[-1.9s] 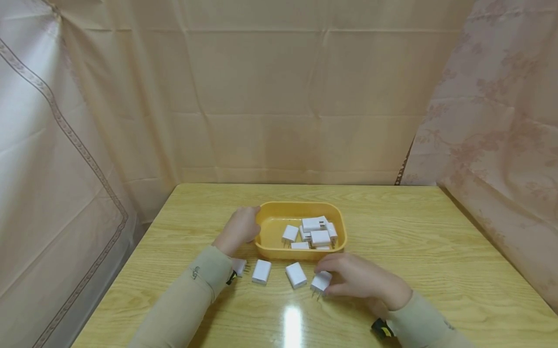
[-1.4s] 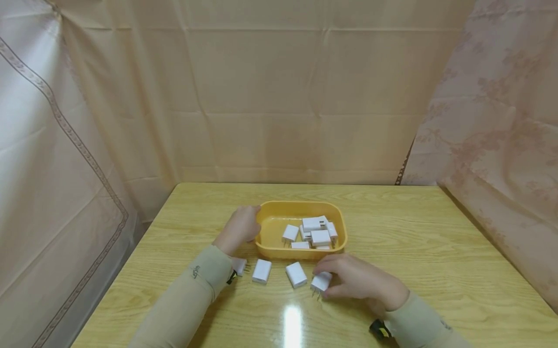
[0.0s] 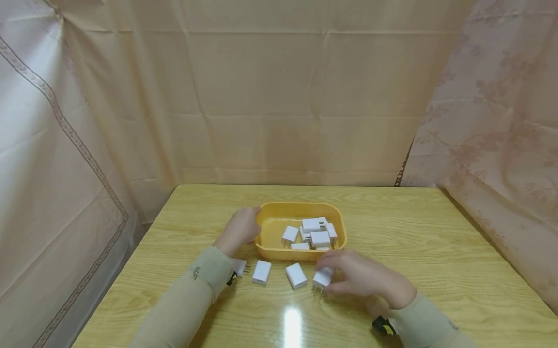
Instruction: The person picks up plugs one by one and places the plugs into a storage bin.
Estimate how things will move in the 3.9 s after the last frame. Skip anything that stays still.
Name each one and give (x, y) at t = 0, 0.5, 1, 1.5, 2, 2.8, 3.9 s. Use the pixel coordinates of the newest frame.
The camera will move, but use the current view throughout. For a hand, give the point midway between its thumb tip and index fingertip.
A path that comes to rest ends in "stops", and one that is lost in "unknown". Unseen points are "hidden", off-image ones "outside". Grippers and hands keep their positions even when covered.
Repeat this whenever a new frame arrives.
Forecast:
white charger plug: (323, 277) (325, 262) (323, 248) (315, 235) (307, 227) (297, 227) (297, 233)
right hand: (321, 281) (323, 264) (321, 250) (313, 237) (306, 229) (296, 228) (295, 233)

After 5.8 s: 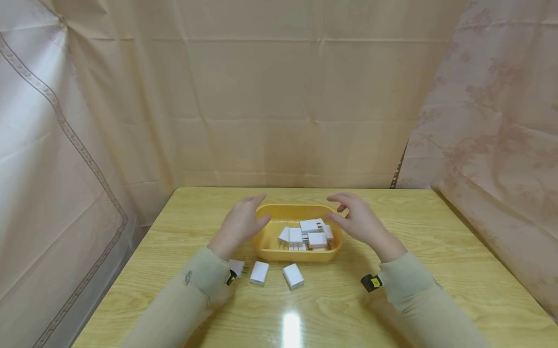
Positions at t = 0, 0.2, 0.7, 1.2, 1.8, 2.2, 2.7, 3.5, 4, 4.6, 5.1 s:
left hand: (269, 205) (273, 206) (283, 219) (285, 234) (291, 247) (296, 266) (298, 278) (297, 280) (295, 280) (294, 280) (298, 283)
right hand: (326, 207) (332, 205) (337, 213) (338, 222) stops

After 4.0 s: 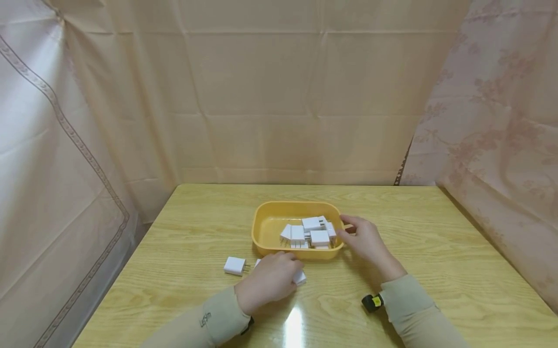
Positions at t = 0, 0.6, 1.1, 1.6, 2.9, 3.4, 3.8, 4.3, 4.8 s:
white charger plug: (298, 276) (299, 277) (301, 280) (304, 280) (285, 236) (277, 225) (271, 224) (272, 231) (273, 239)
left hand: (297, 278) (296, 278) (300, 281) (307, 281) (291, 237) (281, 226) (275, 225) (275, 230) (275, 230)

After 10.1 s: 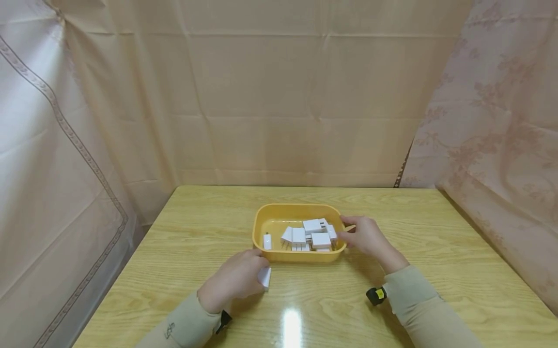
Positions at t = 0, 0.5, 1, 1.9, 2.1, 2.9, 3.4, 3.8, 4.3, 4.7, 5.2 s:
white charger plug: (264, 276) (264, 277) (265, 274) (272, 250) (273, 243) (273, 221) (273, 218) (273, 220) (274, 222) (276, 227) (279, 225)
left hand: (266, 280) (267, 279) (270, 276) (278, 253) (278, 245) (278, 221) (278, 219) (278, 221) stops

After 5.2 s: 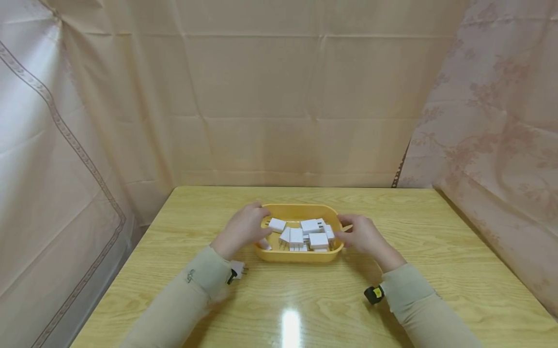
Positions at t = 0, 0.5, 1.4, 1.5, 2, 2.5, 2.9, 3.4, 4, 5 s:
left hand: (272, 223) (268, 224) (253, 231) (251, 233) (246, 243) (245, 250) (244, 255) (244, 259) (246, 268) (245, 270)

